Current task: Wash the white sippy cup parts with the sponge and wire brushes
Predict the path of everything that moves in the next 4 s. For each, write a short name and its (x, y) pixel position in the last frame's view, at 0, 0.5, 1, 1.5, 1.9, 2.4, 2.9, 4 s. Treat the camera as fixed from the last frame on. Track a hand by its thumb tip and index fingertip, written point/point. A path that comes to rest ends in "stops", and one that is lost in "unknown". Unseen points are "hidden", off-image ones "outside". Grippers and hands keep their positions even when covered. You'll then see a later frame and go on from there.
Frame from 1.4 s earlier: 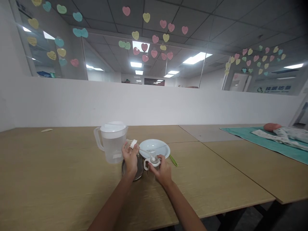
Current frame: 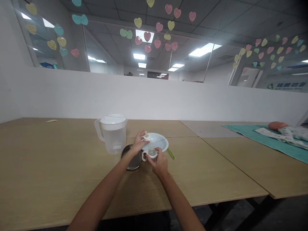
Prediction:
white screw ring: (146, 137) (144, 141) (145, 145) (145, 141) (144, 139) (144, 146) (150, 144) hidden
translucent lidded pitcher: (114, 134) (114, 134) (114, 134) (114, 134) (114, 134) (114, 134) (114, 134) (125, 132)
clear silicone nipple: (146, 133) (144, 137) (148, 141) (158, 137) (164, 134) hidden hidden hidden
left hand: (150, 142)/(145, 131) (148, 145)/(143, 135) (148, 148)/(146, 141) (147, 145)/(146, 137) (146, 143)/(144, 136) (145, 146)/(144, 143) (132, 139)/(121, 133) (128, 141)/(114, 132)
right hand: (148, 155)/(154, 150) (147, 156)/(153, 150) (156, 151)/(158, 143) (147, 139)/(144, 139) (164, 133)/(158, 135) (160, 146)/(158, 146) (162, 143)/(162, 138) (167, 143)/(167, 140)

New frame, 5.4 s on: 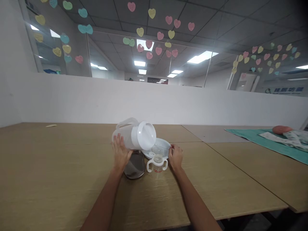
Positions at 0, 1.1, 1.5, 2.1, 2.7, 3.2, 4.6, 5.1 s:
translucent lidded pitcher: (135, 136) (115, 137) stops
yellow sponge brush with green handle: hidden hidden hidden hidden (174, 148) (178, 137) (159, 150) (170, 139)
clear straw with disc and white weight: hidden hidden hidden hidden (148, 142) (144, 140) (141, 139) (138, 150)
left hand: (134, 147)/(122, 136) (128, 143)/(106, 140) (157, 151)/(156, 152) (161, 155)/(156, 155) (152, 145)/(150, 145) (146, 143)/(148, 141) (141, 139)/(143, 134) (136, 151)/(137, 148)
right hand: (172, 148)/(170, 146) (173, 157)/(175, 156) (173, 156)/(175, 156) (175, 157)/(174, 157) (179, 157)/(178, 153) (185, 150)/(183, 147) (173, 153)/(171, 156) (178, 149)/(177, 148)

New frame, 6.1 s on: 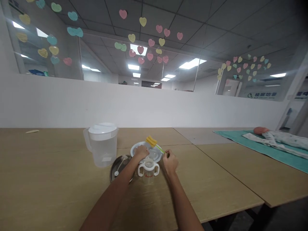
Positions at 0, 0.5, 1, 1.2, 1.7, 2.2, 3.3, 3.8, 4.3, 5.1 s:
yellow sponge brush with green handle: (156, 146) (156, 146) (155, 146) (152, 147) (150, 153) (150, 154) (153, 150) (155, 148) (156, 147) (154, 152)
clear dome cap: (154, 155) (149, 153) (145, 151) (138, 151) (134, 152) (137, 154) (127, 159) (126, 162) (125, 165) hidden
left hand: (149, 152)/(148, 153) (152, 150)/(149, 150) (147, 150)/(147, 151) (139, 151)/(140, 149) (137, 155)/(138, 144) (140, 157)/(143, 146) (129, 160)/(129, 156) (133, 159)/(135, 152) (150, 157)/(151, 156) (138, 153)/(138, 152)
right hand: (167, 154)/(165, 154) (167, 155)/(165, 154) (166, 155)/(164, 153) (165, 156)/(162, 153) (164, 159)/(161, 159) (164, 158)/(161, 159) (166, 157)/(164, 157) (167, 155)/(165, 155) (169, 154)/(166, 154) (168, 156)/(166, 158)

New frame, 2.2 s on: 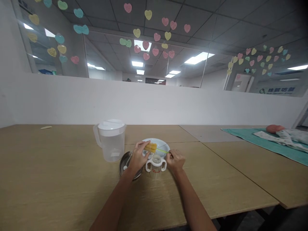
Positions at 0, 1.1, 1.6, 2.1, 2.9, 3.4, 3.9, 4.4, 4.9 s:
yellow sponge brush with green handle: (157, 150) (160, 146) (162, 144) (163, 143) (161, 147) (160, 149) (166, 145) stops
clear dome cap: (145, 150) (135, 154) (134, 157) (133, 159) hidden hidden hidden hidden hidden
clear silicone nipple: hidden hidden hidden hidden (144, 146) (145, 147) (136, 153) hidden hidden
left hand: (148, 152)/(150, 142) (137, 155)/(136, 151) (141, 154)/(143, 148) (157, 152)/(158, 152) (145, 148)/(146, 147) (140, 149)/(143, 148) (133, 156)/(137, 155) (135, 158)/(139, 160) (134, 158)/(137, 159)
right hand: (171, 154)/(168, 155) (174, 153)/(171, 153) (174, 151)/(172, 151) (176, 150)/(174, 150) (176, 152)/(173, 154) (176, 152)/(174, 155) (176, 151)/(175, 153) (174, 147)/(172, 146) (176, 147)/(173, 146)

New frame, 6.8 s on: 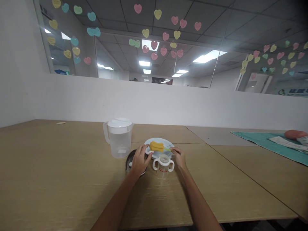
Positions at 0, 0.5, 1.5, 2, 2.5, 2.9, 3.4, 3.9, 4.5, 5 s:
white screw ring: (148, 151) (143, 154) (142, 162) (139, 161) (140, 162) stops
left hand: (150, 153)/(149, 146) (144, 155)/(144, 151) (143, 154)/(142, 152) (139, 150)/(136, 150) (139, 151)/(137, 154) (138, 150)/(137, 153) (141, 151)/(139, 154) (143, 151)/(141, 156) (144, 152)/(141, 157) (144, 153)/(141, 155)

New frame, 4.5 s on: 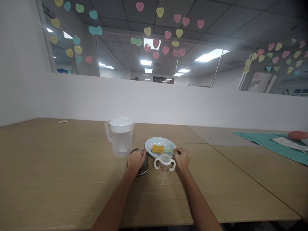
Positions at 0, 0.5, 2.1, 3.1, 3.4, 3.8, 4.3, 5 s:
clear sippy cup with white handles: (165, 163) (165, 163) (149, 148) (146, 146) (148, 145) (143, 143) (143, 144) (149, 147)
yellow sponge brush with green handle: (164, 150) (164, 150) hidden (160, 149) (159, 149) (159, 147) (162, 147) (178, 144)
left hand: (146, 151)/(142, 155) (145, 152)/(142, 154) (154, 149)/(150, 142) (152, 150)/(157, 145) (154, 152)/(160, 147) (150, 149)/(156, 143) (149, 149)/(155, 143) (154, 151)/(149, 142)

